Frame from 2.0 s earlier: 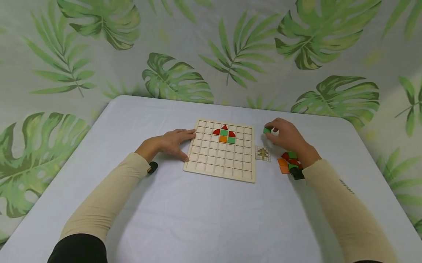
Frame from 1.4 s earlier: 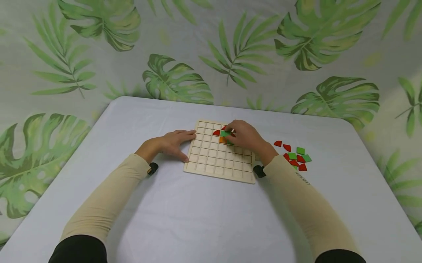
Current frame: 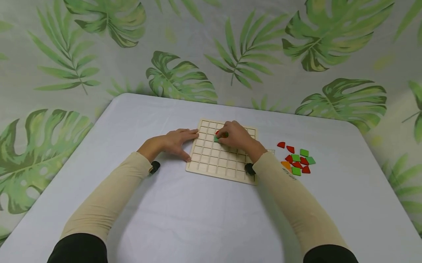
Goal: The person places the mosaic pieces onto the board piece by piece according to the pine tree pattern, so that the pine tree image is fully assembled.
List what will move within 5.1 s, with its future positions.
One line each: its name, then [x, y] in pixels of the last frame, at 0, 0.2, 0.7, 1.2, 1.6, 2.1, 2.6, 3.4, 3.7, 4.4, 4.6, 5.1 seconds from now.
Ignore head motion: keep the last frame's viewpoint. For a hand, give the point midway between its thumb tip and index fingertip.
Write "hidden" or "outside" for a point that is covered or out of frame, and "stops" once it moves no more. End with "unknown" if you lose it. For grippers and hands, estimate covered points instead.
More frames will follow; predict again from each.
red quarter-circle tile: [304, 161] [304, 161] [304, 161] [304, 161] [304, 161] [304, 161] [304, 161] [304, 160] [305, 159] [305, 160] [305, 160] [306, 151]
right hand: [221, 140] [222, 140] [223, 139] [237, 131] [259, 131] [280, 141] [295, 147] [304, 160] [306, 161] [307, 163] [307, 163] [308, 152]

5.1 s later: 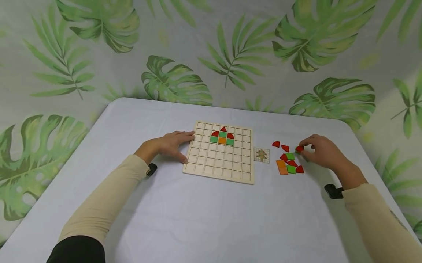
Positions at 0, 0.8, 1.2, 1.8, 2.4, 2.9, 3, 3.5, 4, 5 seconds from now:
red quarter-circle tile: [299, 149] [259, 135] [236, 131] [211, 134] [206, 137] stops
right hand: [301, 150] [262, 136] [239, 132] [213, 134] [209, 137] [208, 138] [209, 138] [209, 138] [209, 137] [273, 134]

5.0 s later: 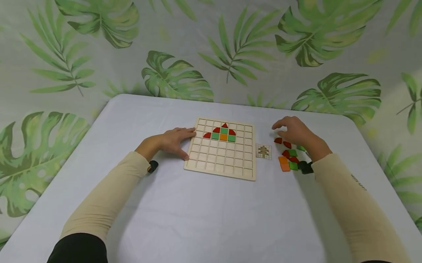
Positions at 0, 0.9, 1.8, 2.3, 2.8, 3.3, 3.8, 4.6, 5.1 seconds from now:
red quarter-circle tile: [278, 140] [275, 140] [277, 139] [270, 134] [249, 134] [242, 139] stops
right hand: [275, 131] [276, 140] [277, 141] [270, 135] [250, 135] [242, 140] stops

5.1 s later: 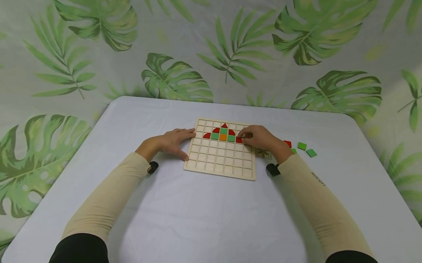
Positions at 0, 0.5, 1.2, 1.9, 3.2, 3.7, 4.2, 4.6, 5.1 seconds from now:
green square tile: [311, 153] [311, 153] [311, 153] [313, 152] [284, 140] [244, 145] [227, 147] stops
right hand: [242, 139] [245, 137] [290, 139] [314, 152] [283, 141] [244, 145] [227, 149] stops

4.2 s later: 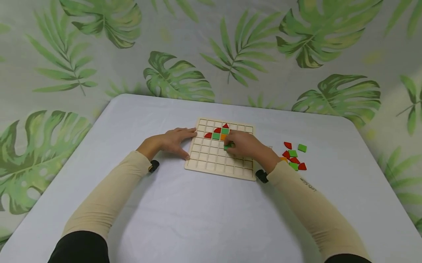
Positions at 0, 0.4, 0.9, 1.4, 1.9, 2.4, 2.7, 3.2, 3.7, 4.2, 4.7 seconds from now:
right hand: [229, 149] [229, 148] [228, 147] [226, 145] [226, 145] [250, 142] [265, 140] [289, 147] [292, 144] [287, 145] [287, 142]

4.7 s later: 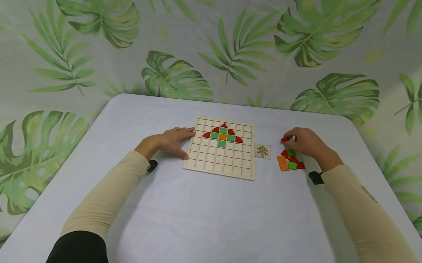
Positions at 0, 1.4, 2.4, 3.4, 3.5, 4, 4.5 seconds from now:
red quarter-circle tile: [285, 140] [214, 144] stops
right hand: [285, 141] [218, 145] [215, 145] [222, 139] [228, 136] [264, 138] [286, 150]

